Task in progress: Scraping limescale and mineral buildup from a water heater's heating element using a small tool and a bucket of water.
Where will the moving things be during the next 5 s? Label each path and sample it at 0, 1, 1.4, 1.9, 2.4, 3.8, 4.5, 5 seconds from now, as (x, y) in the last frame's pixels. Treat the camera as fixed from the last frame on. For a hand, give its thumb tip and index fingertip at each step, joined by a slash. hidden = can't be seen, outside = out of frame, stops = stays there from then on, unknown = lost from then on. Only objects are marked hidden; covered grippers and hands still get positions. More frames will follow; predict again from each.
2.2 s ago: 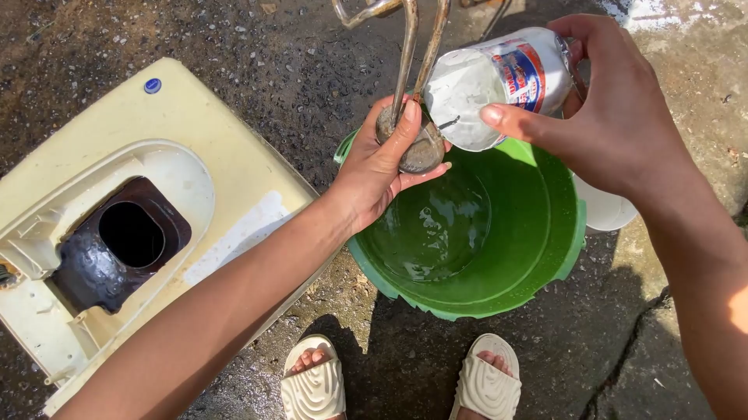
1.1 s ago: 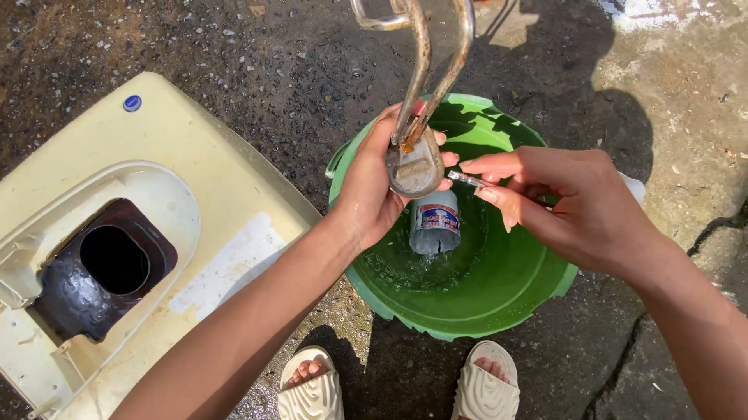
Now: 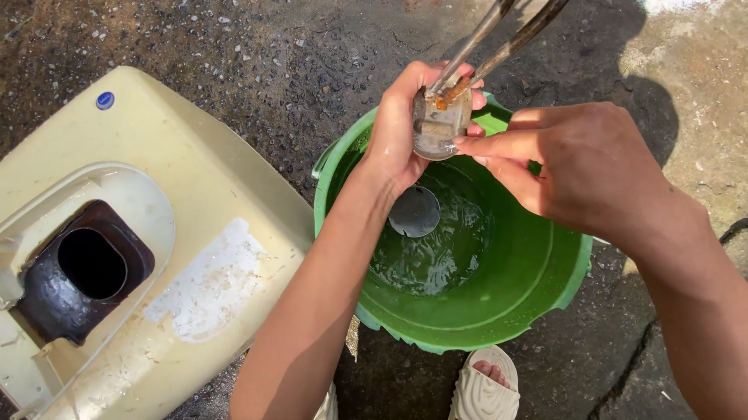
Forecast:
thin metal scraping tool: (482, 153) (486, 157) (476, 163) (505, 166) (477, 168) (457, 169) (484, 172) (477, 168)
left hand: (434, 72)/(469, 69) (429, 84)/(462, 77) (424, 89)/(456, 89) (423, 86)/(458, 85) (423, 86)/(461, 83) (415, 88)/(447, 79) (417, 90)/(457, 85) (418, 88)/(454, 81)
right hand: (490, 162)/(468, 148) (493, 175)/(469, 161) (475, 173)/(449, 159) (488, 175)/(465, 162) (473, 182)/(445, 167) (459, 175)/(428, 162) (471, 182)/(439, 164) (473, 181)/(438, 159)

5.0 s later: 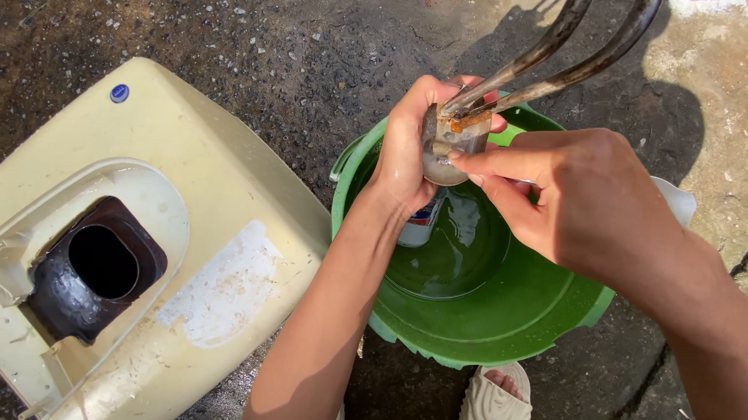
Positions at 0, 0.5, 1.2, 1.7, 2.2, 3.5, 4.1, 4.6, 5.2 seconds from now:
metal heating element: (493, 91) (489, 90) (493, 89) (493, 92) (508, 99) (563, 129) (557, 185) (543, 132) (494, 84)
thin metal scraping tool: (503, 176) (511, 179) (513, 183) (507, 180) (517, 181) (495, 178) (487, 171) (484, 170) (489, 158)
left hand: (441, 89)/(479, 83) (436, 90)/(476, 83) (439, 94)/(479, 81) (438, 93)/(477, 82) (440, 96)/(483, 87) (451, 87)/(496, 105) (440, 84)/(494, 72) (438, 84)/(482, 93) (422, 66)/(479, 61)
right hand: (498, 190)/(461, 166) (497, 189)/(466, 166) (493, 191)/(462, 168) (487, 190)/(457, 168) (500, 202)/(471, 187) (516, 194)/(494, 184) (520, 186)/(510, 179) (506, 196)/(485, 181) (524, 183)/(498, 159)

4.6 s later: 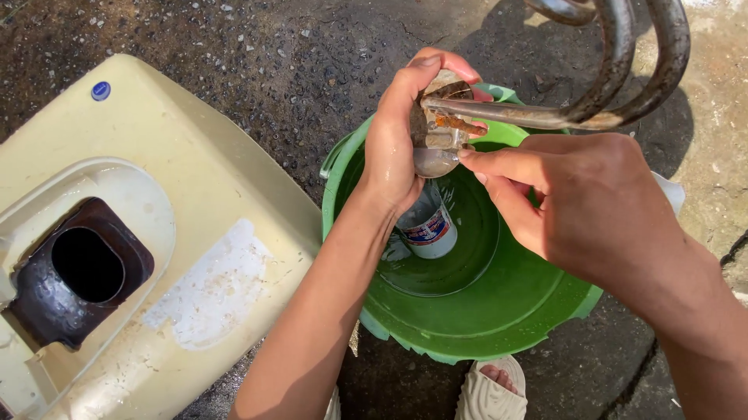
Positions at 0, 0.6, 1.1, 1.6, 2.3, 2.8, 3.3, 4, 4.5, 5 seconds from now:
metal heating element: (532, 117) (481, 69) (412, 37) (489, 172) (407, 160) (451, 174) (451, 174) (442, 182) (430, 185) (432, 191)
thin metal scraping tool: (473, 157) (478, 145) (503, 89) (518, 75) (527, 79) (510, 119) (503, 118) (500, 125) (499, 132) (498, 137)
left hand: (424, 71)/(469, 79) (407, 53)/(466, 47) (412, 56)/(439, 31) (457, 73)/(491, 79) (436, 69)/(469, 65) (422, 56)/(465, 49) (419, 59)/(460, 53) (430, 66)/(469, 63) (434, 69)/(470, 67) (437, 73)/(471, 70)
right hand: (496, 183)/(475, 169) (514, 170)/(487, 146) (485, 120)/(473, 131) (512, 105)/(507, 117) (523, 92)/(516, 54) (513, 137)/(516, 119) (506, 135)/(508, 126) (498, 142)/(502, 139) (500, 149)/(498, 131) (498, 151)/(501, 133)

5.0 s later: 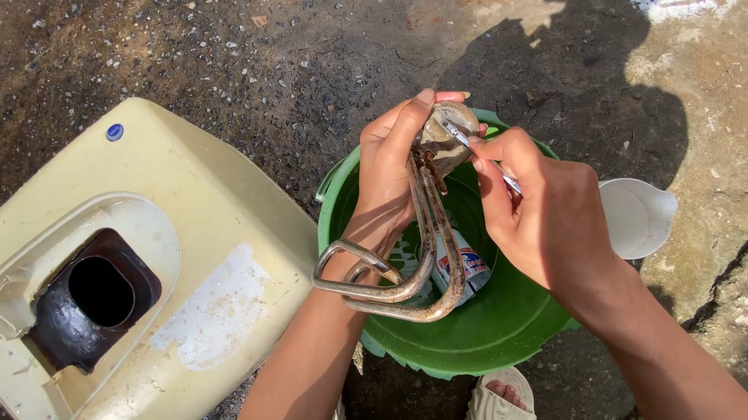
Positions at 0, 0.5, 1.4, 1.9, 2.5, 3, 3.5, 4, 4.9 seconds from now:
metal heating element: (425, 210) (425, 208) (426, 207) (425, 208) (424, 202) (442, 190) (420, 164) (455, 187) (456, 100)
thin metal scraping tool: (485, 157) (480, 155) (488, 156) (498, 152) (485, 155) (486, 133) (501, 136) (512, 157) (567, 134)
left hand: (424, 101)/(457, 96) (421, 99)/(457, 92) (419, 101)/(454, 95) (417, 98)/(450, 93) (408, 100)/(441, 93) (410, 97)/(454, 91) (445, 131)/(461, 101) (423, 106)/(459, 100) (425, 106)/(466, 103)
right hand: (486, 170)/(486, 154) (485, 174)/(486, 163) (488, 169)/(490, 159) (495, 162)/(495, 155) (491, 175)/(495, 161) (489, 178)/(503, 140) (507, 149)/(506, 134) (491, 177)/(507, 191) (554, 146)/(541, 126)

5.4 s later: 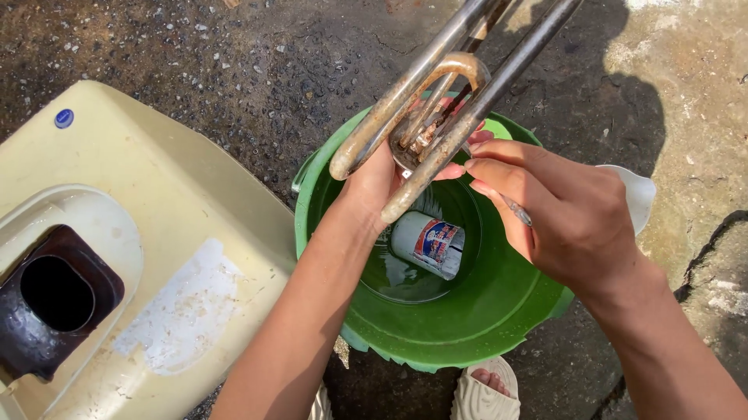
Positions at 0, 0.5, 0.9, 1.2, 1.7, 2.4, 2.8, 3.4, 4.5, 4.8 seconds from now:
metal heating element: (435, 103) (439, 106) (418, 108) (429, 113) (417, 107) (415, 256) (415, 249) (415, 234) (378, 256) (375, 257)
thin metal scraping tool: (500, 192) (500, 190) (505, 187) (508, 190) (536, 157) (590, 143) (556, 174) (566, 166) (499, 173) (498, 192)
left hand: (404, 105)/(447, 106) (420, 103)/(469, 108) (402, 95)/(469, 103) (413, 101)/(472, 101) (430, 117)/(482, 120) (422, 205)/(423, 191) (404, 192)/(402, 190) (408, 169)/(439, 161) (400, 171)/(429, 178) (397, 146)/(435, 184)
right hand: (475, 186)/(477, 171) (473, 163)/(473, 157) (486, 178)/(481, 163) (481, 169)/(477, 158) (522, 161)/(519, 144) (579, 139)/(571, 133) (539, 174)/(535, 160) (554, 167)/(544, 157) (479, 185)/(504, 168) (485, 202)/(511, 195)

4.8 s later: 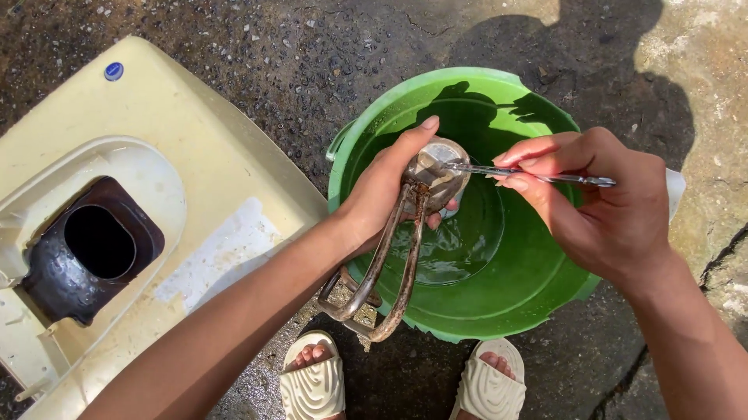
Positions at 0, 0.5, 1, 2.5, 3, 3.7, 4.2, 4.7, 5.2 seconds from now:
metal heating element: (397, 233) (402, 238) (412, 249) (404, 244) (409, 247) (415, 250) (408, 248) (408, 245) (413, 252)
thin metal scraping tool: (528, 174) (511, 181) (487, 185) (489, 205) (506, 192) (510, 181) (494, 201) (508, 192) (499, 200)
left hand: (429, 123)/(462, 165) (423, 121)/(454, 161) (439, 134)/(462, 173) (434, 134)/(458, 168) (440, 134)/(459, 175) (448, 139)/(462, 186) (445, 141)/(466, 185) (446, 142)/(459, 187) (453, 145)/(466, 195)
right hand: (513, 184)/(541, 176) (495, 192)/(507, 181) (471, 201)/(468, 195) (472, 218)/(472, 202) (484, 207)/(497, 192) (489, 196)/(502, 188) (477, 218)/(481, 199) (487, 205)/(498, 191) (485, 216)/(486, 199)

